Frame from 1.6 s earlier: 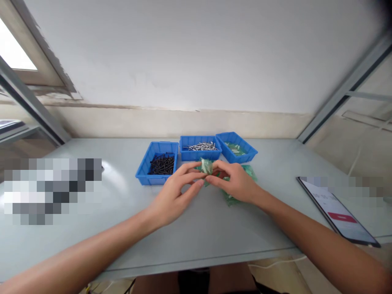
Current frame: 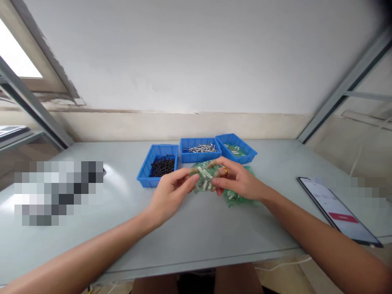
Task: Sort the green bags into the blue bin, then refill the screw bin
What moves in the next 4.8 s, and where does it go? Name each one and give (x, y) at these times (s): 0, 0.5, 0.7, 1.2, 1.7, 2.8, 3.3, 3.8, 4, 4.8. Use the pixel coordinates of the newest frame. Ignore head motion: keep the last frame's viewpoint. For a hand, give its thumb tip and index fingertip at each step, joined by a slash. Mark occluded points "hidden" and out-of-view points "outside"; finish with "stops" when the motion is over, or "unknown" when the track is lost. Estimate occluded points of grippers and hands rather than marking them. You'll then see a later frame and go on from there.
left hand: (198, 176)/(196, 188) (197, 175)/(190, 193) (197, 175)/(192, 192) (199, 178)/(201, 182) (199, 180)/(203, 180) (194, 183)/(209, 180) (195, 182)/(208, 179) (199, 176)/(197, 168) (198, 173)/(193, 169) (199, 175)/(200, 178)
right hand: (212, 182)/(206, 172) (210, 179)/(215, 182) (210, 179)/(210, 180) (210, 174)/(205, 174) (210, 175)/(207, 174) (215, 176)/(209, 182) (210, 181)/(206, 180) (211, 175)/(207, 165) (212, 175)/(210, 165) (210, 182)/(207, 174)

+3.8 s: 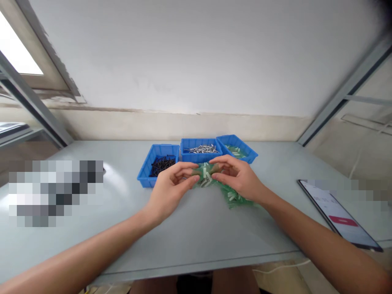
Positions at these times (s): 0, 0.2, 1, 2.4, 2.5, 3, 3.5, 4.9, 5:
left hand: (200, 177)/(198, 168) (199, 174)/(195, 170) (201, 176)/(202, 179) (199, 175)/(199, 177) (199, 174)/(199, 175) (200, 176)/(199, 173) (199, 174)/(198, 172) (197, 180)/(202, 168) (198, 178)/(201, 169)
right hand: (213, 176)/(209, 166) (214, 176)/(211, 166) (211, 183)/(208, 175) (212, 176)/(204, 173) (212, 174)/(205, 174) (215, 168)/(212, 173) (212, 182)/(207, 167) (213, 174)/(209, 172) (212, 175)/(208, 175)

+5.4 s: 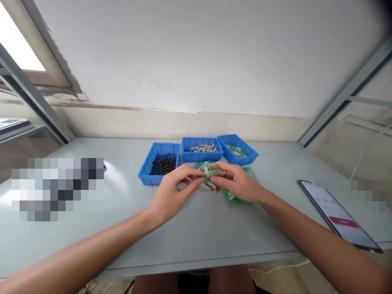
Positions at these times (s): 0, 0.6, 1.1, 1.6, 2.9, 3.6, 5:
green plastic bag of small parts: (208, 176) (204, 176) (204, 172) (204, 172) hidden (237, 150) (237, 150)
green plastic bag of small parts: hidden hidden hidden hidden (221, 174) (221, 174) (208, 177)
left hand: (201, 181)/(206, 179) (199, 177)/(203, 176) (206, 181)/(203, 182) (204, 179)/(190, 192) (205, 195)/(207, 199) (205, 196)/(208, 200) (204, 184)/(205, 181)
right hand: (211, 181)/(206, 176) (212, 181)/(208, 178) (215, 175)/(212, 172) (216, 174)/(213, 171) (226, 159)/(221, 158) (221, 167)/(216, 167) (210, 183)/(209, 180)

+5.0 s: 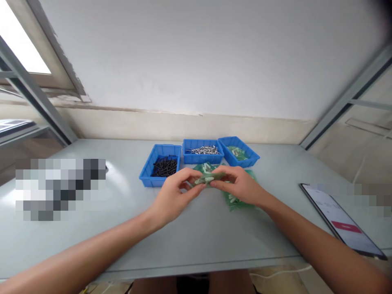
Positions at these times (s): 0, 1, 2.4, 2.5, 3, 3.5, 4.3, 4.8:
green plastic bag of small parts: (208, 179) (207, 179) (206, 179) (206, 179) (207, 180) (208, 180) (208, 182) (208, 187)
left hand: (204, 187)/(205, 184) (196, 185)/(204, 182) (204, 184)/(200, 189) (204, 184)/(199, 192) (203, 182)/(193, 198) (202, 183)/(191, 200) (203, 184)/(196, 201) (208, 192)/(208, 197)
right hand: (210, 185)/(209, 183) (224, 180)/(212, 183) (215, 180)/(214, 180) (214, 180)/(214, 181) (213, 181)/(216, 184) (211, 186)/(217, 189) (212, 186)/(216, 190) (213, 184)/(227, 193)

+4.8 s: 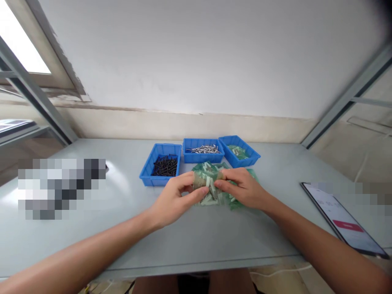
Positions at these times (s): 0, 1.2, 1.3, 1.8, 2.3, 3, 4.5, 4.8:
green plastic bag of small parts: (209, 186) (207, 181) (207, 181) (206, 179) (208, 181) (207, 172) (207, 182) (207, 181)
left hand: (208, 191)/(209, 197) (205, 184)/(203, 193) (205, 185)/(203, 195) (204, 183)/(197, 196) (203, 181)/(195, 196) (200, 173)/(204, 172) (204, 185)/(210, 183) (204, 185)/(208, 184)
right hand: (214, 184)/(228, 193) (214, 182)/(222, 192) (215, 180)/(224, 195) (212, 183)/(218, 190) (215, 179)/(226, 191) (219, 175)/(209, 172) (215, 183)/(210, 182) (215, 183)/(211, 183)

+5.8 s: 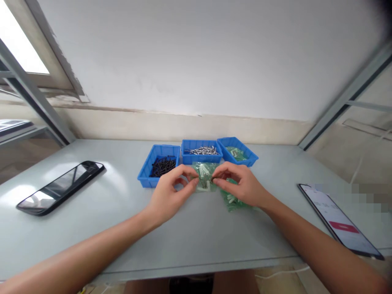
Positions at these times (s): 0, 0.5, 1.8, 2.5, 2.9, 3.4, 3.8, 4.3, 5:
green plastic bag of small parts: (205, 176) (205, 176) (238, 143) (237, 153) stops
green plastic bag of small parts: hidden hidden (218, 175) (218, 175) (218, 175) (218, 175) (216, 175) (208, 170) (203, 174)
left hand: (197, 179)/(197, 180) (197, 178)/(198, 177) (201, 189)/(206, 181) (203, 201)/(210, 199) (204, 205)/(211, 205) (204, 207)/(211, 206) (205, 207)/(212, 207) (202, 194)/(204, 191) (200, 179)/(194, 192)
right hand: (215, 181)/(212, 181) (216, 181)/(212, 172) (244, 144)/(245, 139) (220, 170)/(215, 170) (218, 175)/(214, 175) (216, 184)/(212, 185) (216, 182)/(207, 180) (220, 169)/(214, 167) (216, 176)/(215, 175)

